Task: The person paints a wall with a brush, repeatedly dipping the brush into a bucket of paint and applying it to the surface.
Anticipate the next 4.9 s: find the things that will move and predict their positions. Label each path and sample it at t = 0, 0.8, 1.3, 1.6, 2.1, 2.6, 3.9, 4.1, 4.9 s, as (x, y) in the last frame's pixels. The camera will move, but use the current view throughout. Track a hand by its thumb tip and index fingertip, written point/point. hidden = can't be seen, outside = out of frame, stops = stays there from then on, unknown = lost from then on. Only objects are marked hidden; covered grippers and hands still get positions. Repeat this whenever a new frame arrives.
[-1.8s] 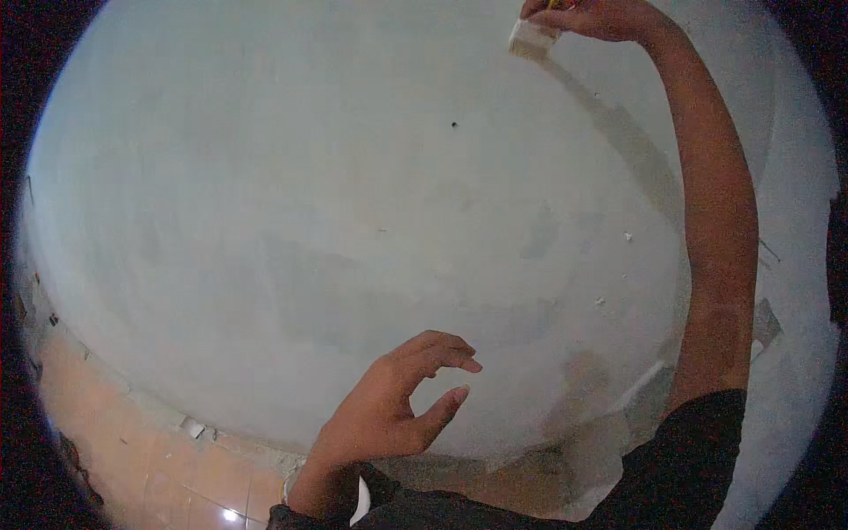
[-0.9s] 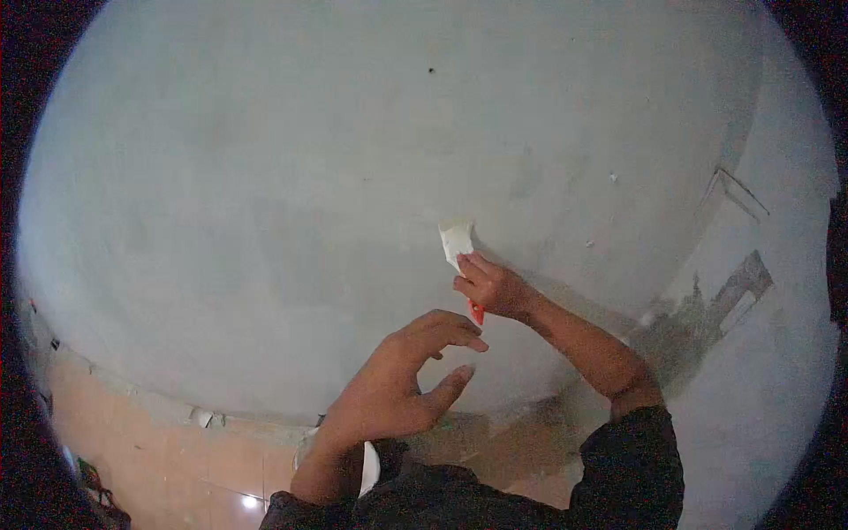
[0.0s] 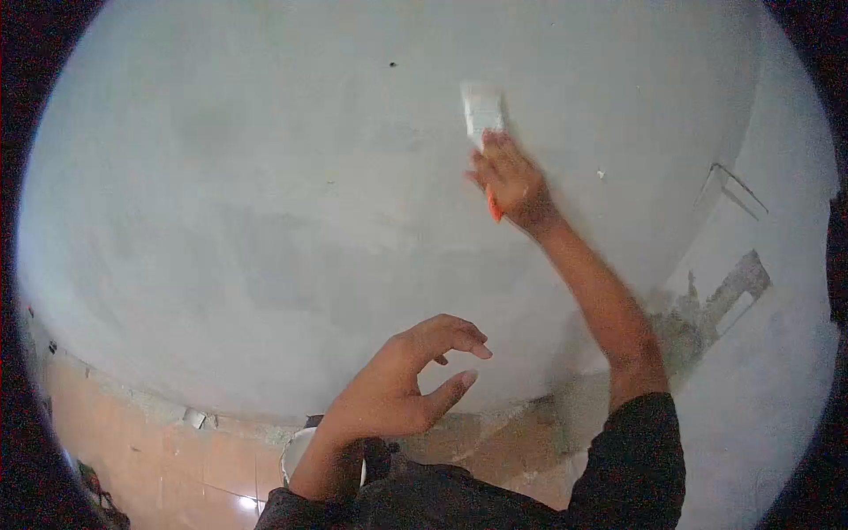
paintbrush with orange-yellow handle: (489, 136) (502, 153) (462, 123) (426, 246) (470, 111) outside outside outside (492, 20)
left hand: (468, 378)/(489, 352) (496, 376)/(514, 349) (479, 380)/(498, 351) (457, 384)/(476, 356) (457, 383)/(472, 350) (461, 310)/(483, 268) (473, 262)/(502, 199) (469, 274)/(495, 208) (474, 331)/(505, 261)
right hand: (479, 169)/(478, 155) (505, 165)/(509, 161) (476, 158)/(464, 143) (438, 265)/(429, 253) (478, 122)/(476, 117) outside outside outside (499, 20)/(494, 18)

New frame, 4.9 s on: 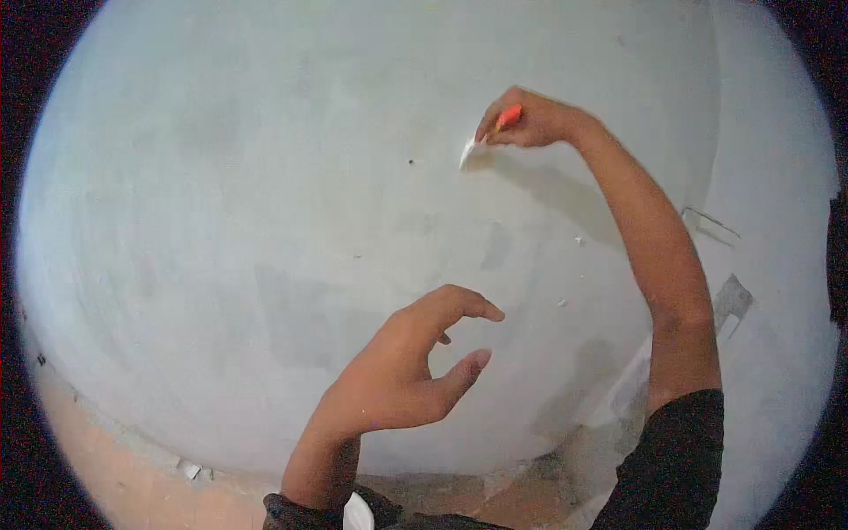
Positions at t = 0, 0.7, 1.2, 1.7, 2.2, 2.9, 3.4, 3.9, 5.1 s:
paintbrush with orange-yellow handle: (485, 140) (443, 203) (467, 248) (491, 205) (457, 372) (439, 477) (382, 503) (355, 523) (350, 513)
left hand: (482, 355)/(498, 315) (450, 384)/(468, 345) (453, 433)/(471, 397) (449, 447)/(464, 420) (432, 460)/(441, 444) (419, 492)/(419, 491) outside/(391, 529) outside outside
right hand: (490, 140)/(487, 138) (447, 229)/(440, 221) (478, 260)/(469, 256) (489, 230)/(486, 216) (456, 382)/(456, 376) (438, 472)/(440, 478) (386, 495)/(381, 502) (352, 517)/(359, 522) (352, 521)/(358, 518)

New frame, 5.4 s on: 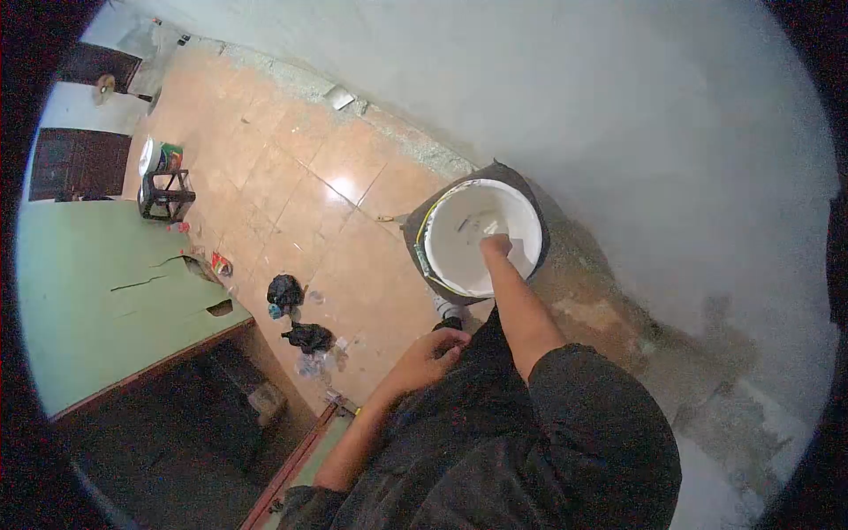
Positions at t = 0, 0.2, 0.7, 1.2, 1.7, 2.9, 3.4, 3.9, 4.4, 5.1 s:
paintbrush with orange-yellow handle: (496, 232) (490, 233) (479, 230) (470, 248) (466, 253) (465, 250) (473, 268) (511, 282) (510, 274) (595, 315)
left hand: (457, 348)/(466, 338) (452, 349)/(459, 340) (453, 348)/(460, 338) (448, 343)/(453, 334) (459, 346)/(464, 335) (454, 352)/(460, 340) (432, 324)/(441, 314) (457, 320)/(461, 313) (465, 329)/(472, 319) (544, 365)/(545, 347)
right hand: (481, 242)/(488, 240) (479, 249)/(485, 245) (469, 238)/(473, 238) (470, 257)/(472, 253) (479, 255)/(477, 254) (467, 256)/(467, 255) (481, 272)/(479, 268) (520, 298)/(522, 288) (517, 290)/(516, 287) (582, 351)/(582, 332)

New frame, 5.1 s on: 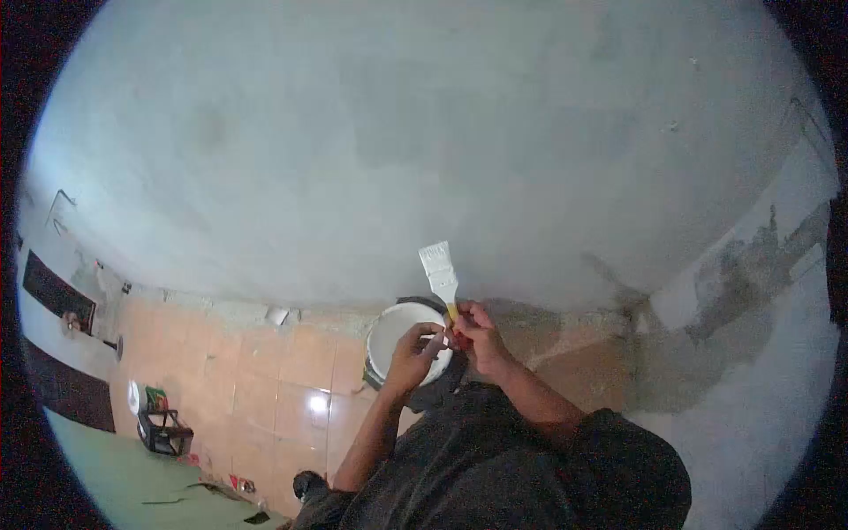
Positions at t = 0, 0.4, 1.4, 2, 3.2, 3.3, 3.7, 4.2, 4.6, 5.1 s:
paintbrush with orange-yellow handle: (447, 294) (511, 245) (538, 47) (541, 114) (518, 165) (536, 123) (577, 4) (527, 161) (553, 105) (541, 9)
left hand: (443, 336)/(442, 332) (464, 323)/(464, 318) (444, 255)/(449, 241) (402, 265)/(415, 252) (481, 172)/(483, 191) (494, 177)/(491, 192) (487, 169)/(483, 155) (494, 184)/(491, 169) stops
right hand: (458, 315)/(454, 309) (516, 272)/(518, 265) (537, 84)/(545, 63) (554, 127)/(553, 118) (524, 177)/(527, 172) (547, 124)/(554, 118) (585, 27)/(592, 21) (526, 186)/(532, 170) (570, 93)/(577, 92) (549, 28)/(549, 18)

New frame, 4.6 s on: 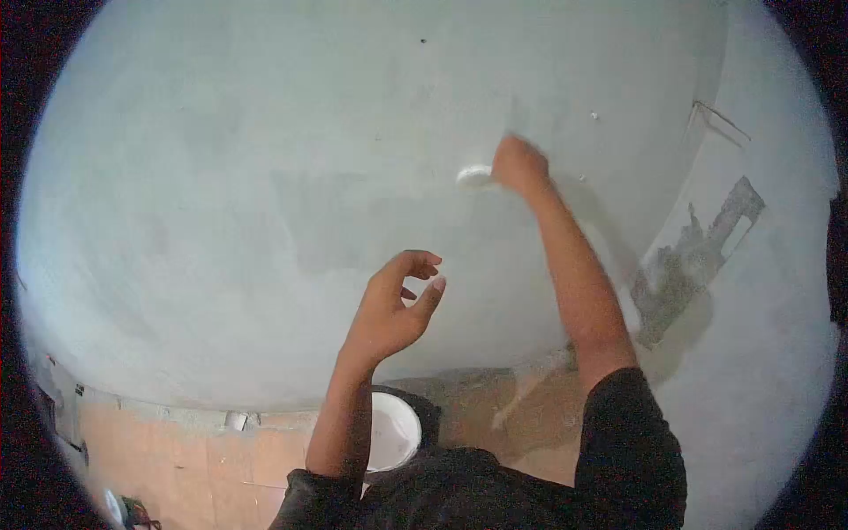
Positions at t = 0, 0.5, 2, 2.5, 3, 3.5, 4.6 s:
paintbrush with orange-yellow handle: (485, 174) (469, 74) (475, 161) (488, 206) (513, 116) (481, 245) (501, 172)
left hand: (441, 280)/(435, 265) (445, 285)/(440, 266) (462, 314)/(462, 288) (480, 316)/(481, 293) (482, 323)/(485, 304) (472, 319)/(476, 299) (510, 324)/(516, 309)
right hand: (501, 159)/(507, 155) (478, 94)/(477, 83) (477, 197)/(482, 176) (501, 203)/(502, 201) (524, 133)/(523, 128) (484, 268)/(488, 258) (507, 182)/(498, 194)

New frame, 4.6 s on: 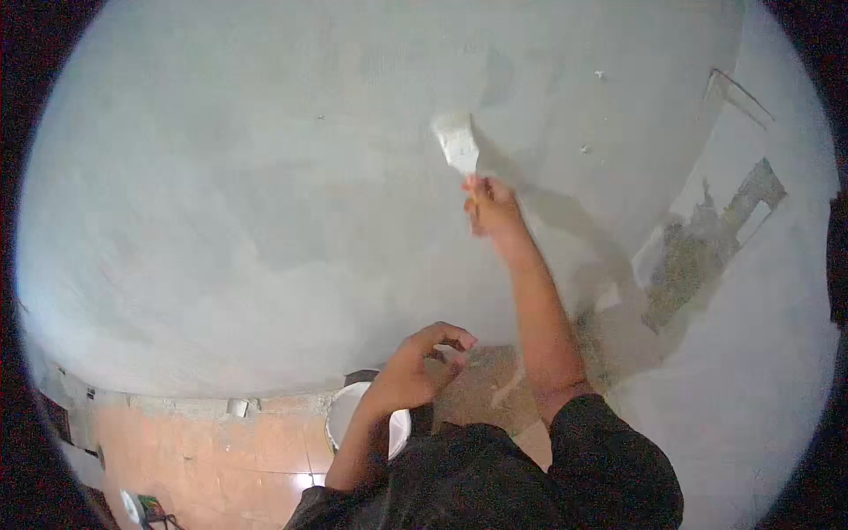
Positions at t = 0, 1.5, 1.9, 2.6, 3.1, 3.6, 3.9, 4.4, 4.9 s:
paintbrush with orange-yellow handle: (466, 163) (453, 270) (459, 201) (454, 239) (468, 190) (439, 227) (431, 304) (445, 239) (453, 213)
left hand: (462, 360)/(471, 343) (453, 380)/(463, 365) (446, 378)/(451, 364) (437, 392)/(445, 380) (449, 391)/(461, 376) (453, 378)/(459, 365) (448, 376)/(453, 361) (442, 375)/(445, 361) (445, 384)/(446, 376)
right hand: (472, 175)/(464, 189) (456, 276)/(450, 297) (462, 193)/(468, 213) (460, 272)/(468, 242) (481, 185)/(486, 176) (446, 260)/(448, 242) (436, 314)/(440, 307) (448, 228)/(441, 250) (449, 231)/(445, 247)

